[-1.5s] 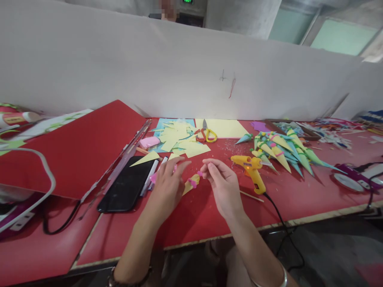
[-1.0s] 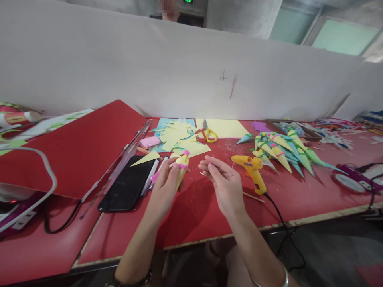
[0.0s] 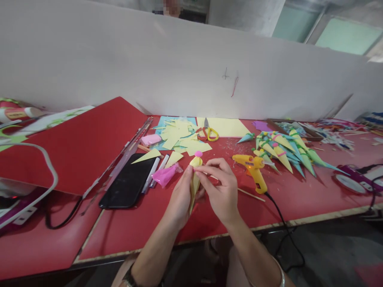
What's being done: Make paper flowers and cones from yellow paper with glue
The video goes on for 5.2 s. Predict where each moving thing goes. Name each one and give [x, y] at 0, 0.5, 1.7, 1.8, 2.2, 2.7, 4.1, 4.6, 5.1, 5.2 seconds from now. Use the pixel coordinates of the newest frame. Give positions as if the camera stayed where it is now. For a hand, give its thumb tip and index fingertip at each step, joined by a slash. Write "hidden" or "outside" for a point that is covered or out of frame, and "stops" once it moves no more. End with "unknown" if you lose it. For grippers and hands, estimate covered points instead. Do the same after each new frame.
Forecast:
yellow paper cone with pink trim: [195, 175] [195, 174] [193, 171] [193, 172] [190, 186] [190, 186] [190, 186] [190, 171] [185, 176] [184, 177]
plastic bag of bright pink clay: [166, 175] [166, 175] [166, 175] [166, 175] [175, 169] [181, 168] [175, 169] [161, 175] stops
left hand: [194, 164]/[200, 180] [194, 165]/[200, 176] [193, 166]/[199, 170] [197, 172]/[197, 172] [187, 177]/[176, 166] [182, 172]/[181, 163] [179, 179]/[187, 163] [192, 175]/[192, 167] [186, 162]/[194, 172] [184, 161]/[192, 170]
right hand: [200, 172]/[193, 168] [200, 173]/[196, 167] [205, 173]/[202, 166] [209, 171]/[206, 163] [211, 172]/[206, 165] [203, 170]/[194, 165] [207, 165]/[203, 163] [207, 164]/[207, 161] [202, 168]/[201, 165] [203, 167]/[201, 166]

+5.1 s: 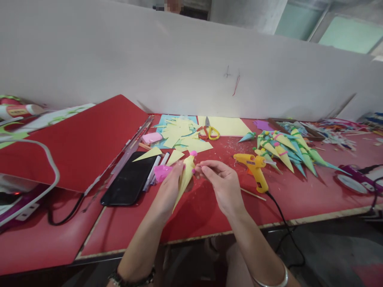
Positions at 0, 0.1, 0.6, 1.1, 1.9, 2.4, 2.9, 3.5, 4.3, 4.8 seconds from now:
yellow paper cone with pink trim: [186, 175] [185, 175] [184, 174] [184, 174] [186, 176] [190, 179] [192, 179] [192, 181] [190, 183] [189, 172]
left hand: [187, 160]/[195, 170] [185, 159]/[193, 169] [184, 159]/[194, 163] [183, 158]/[194, 163] [185, 159]/[194, 166] [188, 162]/[197, 168] [187, 165]/[188, 162] [185, 163]/[192, 160] [185, 164]/[189, 161] [199, 172]/[192, 155]
right hand: [203, 166]/[202, 164] [204, 165]/[202, 164] [208, 163]/[204, 164] [206, 165]/[204, 168] [204, 167]/[203, 165] [196, 174]/[191, 172] [197, 172]/[195, 171] [198, 174]/[198, 171] [194, 175]/[198, 173] [198, 178]/[197, 162]

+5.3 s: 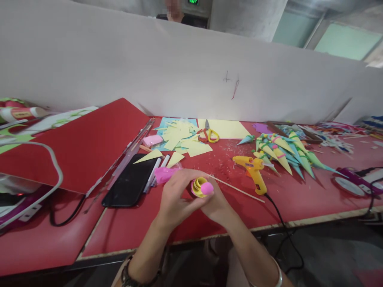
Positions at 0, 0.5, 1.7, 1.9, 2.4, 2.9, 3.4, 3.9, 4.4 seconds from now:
yellow paper cone with pink trim: [200, 187] [199, 198] [164, 175] [166, 171] [167, 171] [284, 157] [293, 160] stops
left hand: [209, 191]/[207, 180] [215, 194]/[213, 194] [175, 165]/[173, 169] [172, 164]/[173, 159] [182, 170]/[180, 154] [192, 171]/[193, 165] [203, 180]/[204, 173] [201, 179]/[203, 173] [200, 177]/[202, 172]
right hand: [187, 190]/[182, 186] [188, 189]/[182, 187] [179, 192]/[184, 201] [180, 188]/[184, 202] [175, 194]/[178, 202] [246, 181]/[238, 182] [285, 173]/[287, 179] [279, 173]/[283, 179] [290, 175]/[289, 179]

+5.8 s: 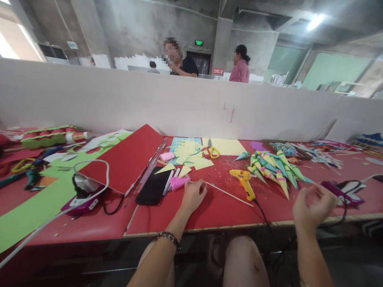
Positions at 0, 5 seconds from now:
left hand: [204, 188]/[206, 189] [213, 164]/[215, 163]
right hand: [305, 189]/[315, 180] [232, 153]/[230, 154]

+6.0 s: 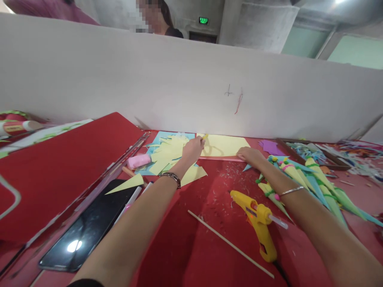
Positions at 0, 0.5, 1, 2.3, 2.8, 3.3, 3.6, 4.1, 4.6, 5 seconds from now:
yellow paper sheet: [225, 145] [225, 145] [226, 146] [216, 139] [223, 138] [222, 141] [228, 142] [229, 134] [234, 127] [260, 98]
red and yellow scissors: [205, 141] [206, 143] [202, 149] stops
left hand: [203, 141]/[204, 143] [209, 151]/[215, 150] [214, 159]/[217, 162] [229, 140]/[228, 147] [228, 143]/[228, 144] unknown

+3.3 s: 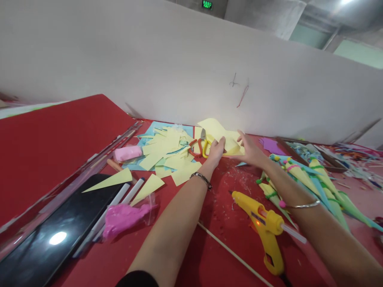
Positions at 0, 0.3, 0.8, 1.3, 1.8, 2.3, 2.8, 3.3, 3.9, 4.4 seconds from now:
yellow paper sheet: [223, 136] [229, 138] [231, 129] [237, 122] [270, 90] outside [231, 241] outside outside [152, 260]
right hand: [233, 151]/[237, 132] [241, 142]/[241, 151] [243, 135]/[241, 147] [259, 127]/[253, 141] [293, 106]/[279, 121] outside/[381, 113] outside/[326, 240] outside unknown

